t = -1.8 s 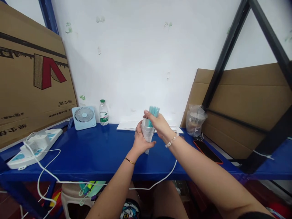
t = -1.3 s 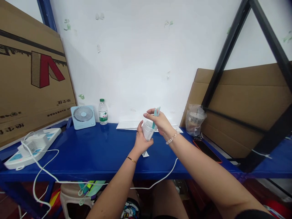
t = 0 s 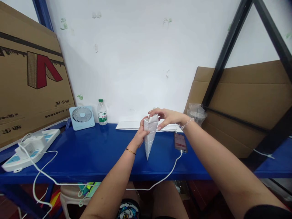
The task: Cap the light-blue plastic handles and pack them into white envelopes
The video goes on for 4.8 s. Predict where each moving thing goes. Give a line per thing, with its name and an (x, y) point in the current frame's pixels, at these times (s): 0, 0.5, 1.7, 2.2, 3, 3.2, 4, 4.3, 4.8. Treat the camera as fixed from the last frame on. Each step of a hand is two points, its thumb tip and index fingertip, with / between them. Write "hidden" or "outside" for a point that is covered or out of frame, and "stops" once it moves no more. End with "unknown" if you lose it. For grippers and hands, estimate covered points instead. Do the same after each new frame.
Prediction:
white padded envelope: (150, 134) (154, 132) (149, 140) (129, 118) (144, 119) stops
white padded envelope: (168, 127) (168, 127) (168, 127) (168, 127) (147, 113) (141, 122) (143, 124) (142, 126) (146, 118)
left hand: (150, 132)/(148, 117) (149, 135)/(149, 135) (142, 150)/(144, 146) unknown
right hand: (157, 128)/(151, 120) (155, 139)/(157, 139) (155, 148)/(152, 150) (141, 117)/(142, 120) (157, 120)/(155, 121) (148, 131)/(147, 131) (148, 137)/(145, 136) (144, 145)/(142, 138) (145, 145)/(143, 138)

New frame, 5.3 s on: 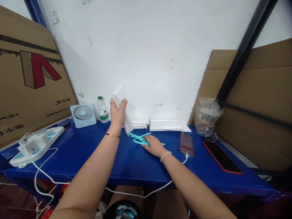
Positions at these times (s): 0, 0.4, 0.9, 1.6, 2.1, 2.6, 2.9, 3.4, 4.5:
white padded envelope: (125, 112) (116, 104) (117, 116) (101, 137) stops
bunch of light-blue plastic handles: (140, 139) (140, 140) (139, 141) (148, 141) (144, 141) stops

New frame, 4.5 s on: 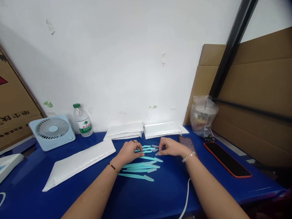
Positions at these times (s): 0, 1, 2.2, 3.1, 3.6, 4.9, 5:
light-blue plastic handle: (136, 176) (136, 176) (136, 176) (136, 176) (136, 176) (138, 141) (139, 141)
left hand: (144, 155)/(142, 152) (143, 158)/(139, 158) (145, 170)/(143, 167) (139, 152)/(137, 151) (141, 159)/(138, 156) (138, 141)/(139, 144) (138, 141)/(138, 144)
right hand: (159, 155)/(160, 152) (156, 154)/(156, 154) (156, 170)/(156, 166) (158, 153)/(159, 152) (152, 155)/(154, 153) (157, 137)/(155, 136) (158, 136)/(156, 138)

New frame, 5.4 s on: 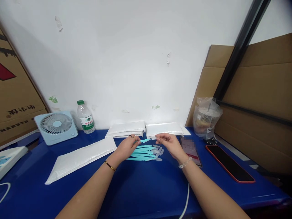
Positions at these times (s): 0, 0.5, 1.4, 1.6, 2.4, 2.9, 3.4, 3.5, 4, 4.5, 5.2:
left hand: (140, 141)/(140, 145) (142, 143)/(142, 146) (148, 157)/(147, 150) (141, 149)/(142, 151) (143, 148)/(143, 147) (142, 153)/(141, 154) (141, 147)/(138, 149) (141, 147)/(138, 149) (143, 154)/(141, 153) (143, 153)/(141, 154) (144, 148)/(141, 149)
right hand: (158, 139)/(156, 137) (153, 143)/(150, 141) (159, 142)/(157, 142) (158, 146)/(158, 146) (158, 145)/(158, 146) (160, 149)/(160, 148) (161, 137)/(161, 138) (160, 137)/(160, 138) (158, 143)/(158, 144) (161, 159)/(161, 156) (158, 138)/(160, 141)

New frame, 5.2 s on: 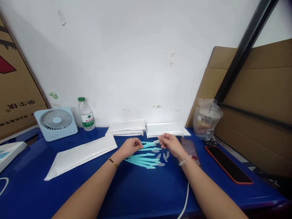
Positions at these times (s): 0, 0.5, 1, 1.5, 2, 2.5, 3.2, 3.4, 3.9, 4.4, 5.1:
left hand: (145, 147)/(141, 148) (145, 146)/(141, 147) (145, 146)/(142, 146) (142, 153)/(141, 154) (143, 152)/(142, 153) (147, 153)/(145, 151) (146, 147)/(143, 151) (147, 146)/(143, 150) (146, 145)/(144, 149) (146, 157)/(144, 157) (148, 160)/(146, 155)
right hand: (159, 137)/(161, 140) (157, 137)/(159, 140) (153, 139)/(156, 143) (157, 152)/(157, 152) (160, 151)/(160, 152) (157, 153)/(157, 152) (162, 138)/(162, 138) (162, 136)/(165, 141) (156, 139)/(160, 146) (163, 158)/(163, 157) (167, 149)/(166, 149)

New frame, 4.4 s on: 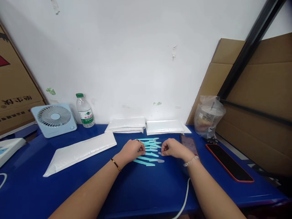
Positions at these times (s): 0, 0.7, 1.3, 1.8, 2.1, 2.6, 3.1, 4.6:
left hand: (145, 154)/(144, 154) (148, 157)/(146, 153) (144, 160)/(144, 159) (143, 151)/(143, 155) (143, 146)/(142, 149) (145, 142)/(143, 145) (145, 141)/(143, 144) (148, 143)/(146, 147)
right hand: (163, 155)/(163, 154) (168, 147)/(166, 146) (163, 161)/(164, 159) (165, 153)/(163, 154) (163, 140)/(162, 141) (159, 136)/(161, 142) (160, 134)/(162, 141) (159, 135)/(160, 137)

